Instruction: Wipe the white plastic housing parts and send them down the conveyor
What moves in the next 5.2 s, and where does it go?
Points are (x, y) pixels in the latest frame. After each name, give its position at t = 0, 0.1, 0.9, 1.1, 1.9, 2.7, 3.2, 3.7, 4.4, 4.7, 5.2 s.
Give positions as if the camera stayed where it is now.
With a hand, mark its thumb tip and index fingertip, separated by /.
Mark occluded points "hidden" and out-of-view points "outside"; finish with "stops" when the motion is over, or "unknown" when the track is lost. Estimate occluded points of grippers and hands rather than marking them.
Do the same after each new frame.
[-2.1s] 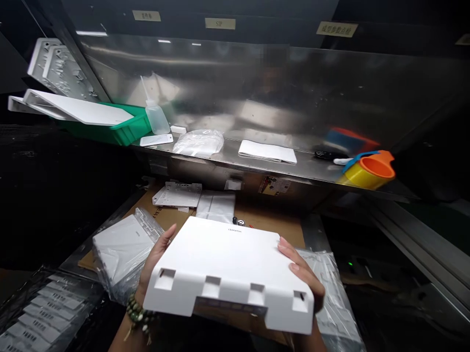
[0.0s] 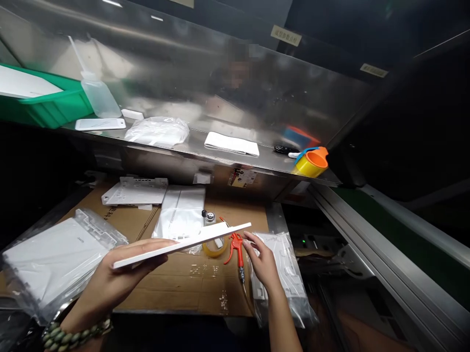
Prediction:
white plastic housing: (184, 244) (183, 244) (154, 255) (138, 248) (124, 247) (133, 245) (136, 244) (149, 245) (152, 245) (158, 245) (163, 245)
red air blow gun: (236, 249) (234, 251) (218, 259) stops
small white wiping pad: (218, 242) (218, 242) (208, 243) (216, 224) (212, 216) (207, 215) (188, 213) (155, 250) (159, 255) (205, 214) (161, 234)
left hand: (166, 253)/(171, 244) (166, 255)/(174, 247) (136, 269)/(142, 257) (122, 266)/(121, 256) (102, 266)/(102, 258) (116, 264)/(113, 254) (121, 271)/(117, 258) (136, 274)/(146, 259) (141, 271)/(151, 257) (143, 270)/(149, 259) (142, 262)/(145, 252)
right hand: (246, 244)/(243, 234) (243, 242)/(239, 237) (212, 242)/(216, 238) (215, 228)/(219, 223) (211, 217)/(216, 212) (210, 217)/(213, 214) (203, 215)/(204, 208) (170, 244)/(165, 239) (171, 247)/(166, 245) (215, 209)/(212, 209) (213, 228)/(214, 218)

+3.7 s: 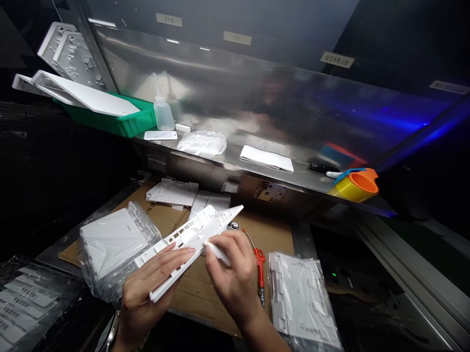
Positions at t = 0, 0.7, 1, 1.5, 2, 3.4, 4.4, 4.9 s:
white plastic housing: (191, 244) (193, 245) (197, 246) (203, 247) (207, 228) (185, 240) (165, 248) (164, 268)
small white wiping pad: (217, 253) (215, 258) (258, 227) (240, 242) (218, 260) (142, 311) (242, 254) (251, 238)
left hand: (177, 269)/(190, 258) (182, 268)/(194, 257) (183, 267)/(191, 258) (185, 259)/(188, 251) (123, 249)/(166, 215) (160, 225)/(176, 215) (117, 235)/(141, 216) (126, 260)/(136, 228)
right hand: (212, 248)/(209, 243) (212, 252)/(208, 248) (251, 221)/(247, 220) (252, 241)/(252, 230) (242, 255)/(244, 246) (168, 299)/(164, 291) (242, 251)/(237, 245) (246, 235)/(243, 231)

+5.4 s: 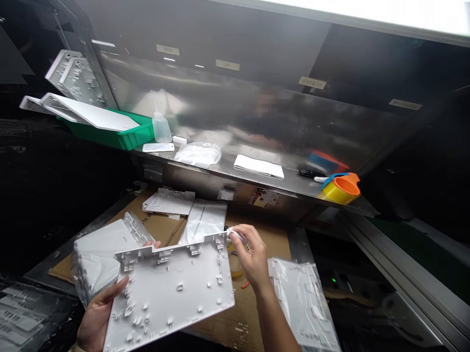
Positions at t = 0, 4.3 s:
small white wiping pad: (234, 234) (237, 262)
right hand: (237, 235)/(233, 233) (247, 270)/(248, 267)

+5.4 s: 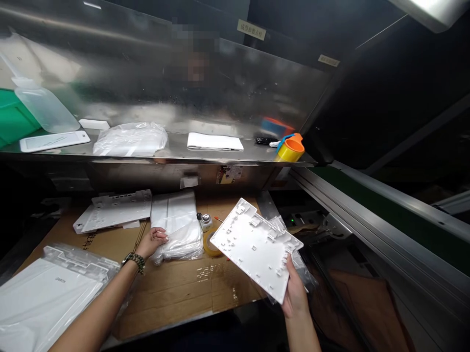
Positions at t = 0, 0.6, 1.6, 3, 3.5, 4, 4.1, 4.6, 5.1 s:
white plastic housing: (256, 248) (241, 260) (188, 291) hidden (162, 292) (173, 287) (174, 290) (169, 292) (166, 293)
right hand: (287, 254)/(274, 246) (273, 255)/(259, 251) (210, 252)/(210, 262) unknown

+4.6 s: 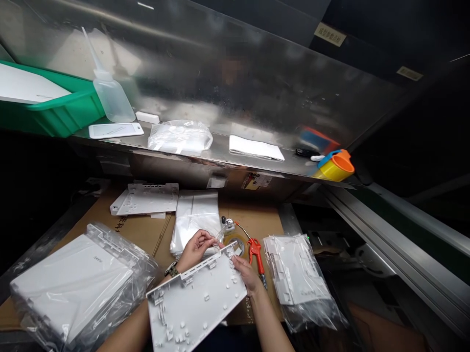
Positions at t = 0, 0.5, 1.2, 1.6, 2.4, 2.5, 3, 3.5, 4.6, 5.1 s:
white plastic housing: (197, 298) (194, 299) (204, 310) (201, 303) (219, 277) (253, 254) (256, 262) (250, 264) (301, 263) (315, 273)
clear plastic bag: hidden hidden hidden hidden hidden hidden hidden hidden (336, 297) (353, 315)
left hand: (213, 238)/(211, 239) (213, 248)/(214, 242) (220, 250)/(212, 243) (223, 250)/(213, 244) (213, 241)/(213, 222) (220, 236)/(219, 227) (225, 233)/(225, 233) (222, 237)/(231, 222) outside (298, 319)/(295, 308)
right hand: (232, 257)/(221, 248) (229, 255)/(217, 247) (240, 261)/(226, 251) (237, 257)/(225, 256) (256, 260)/(246, 254) (284, 263)/(277, 253) (283, 292)/(283, 273) (275, 293)/(270, 273) (347, 298)/(327, 273) (377, 317)/(362, 299)

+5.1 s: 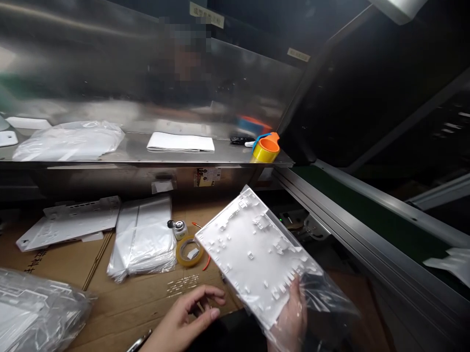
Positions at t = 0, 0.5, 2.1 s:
white plastic housing: (253, 254) (255, 249) (300, 286)
clear plastic bag: (283, 284) (260, 265) (311, 308)
white plastic housing: hidden outside (269, 226)
left hand: (218, 307)/(224, 295) (224, 278)/(224, 268) (200, 247)/(192, 221)
right hand: (295, 280)/(292, 266) (278, 270)/(277, 262) (353, 258)/(345, 237)

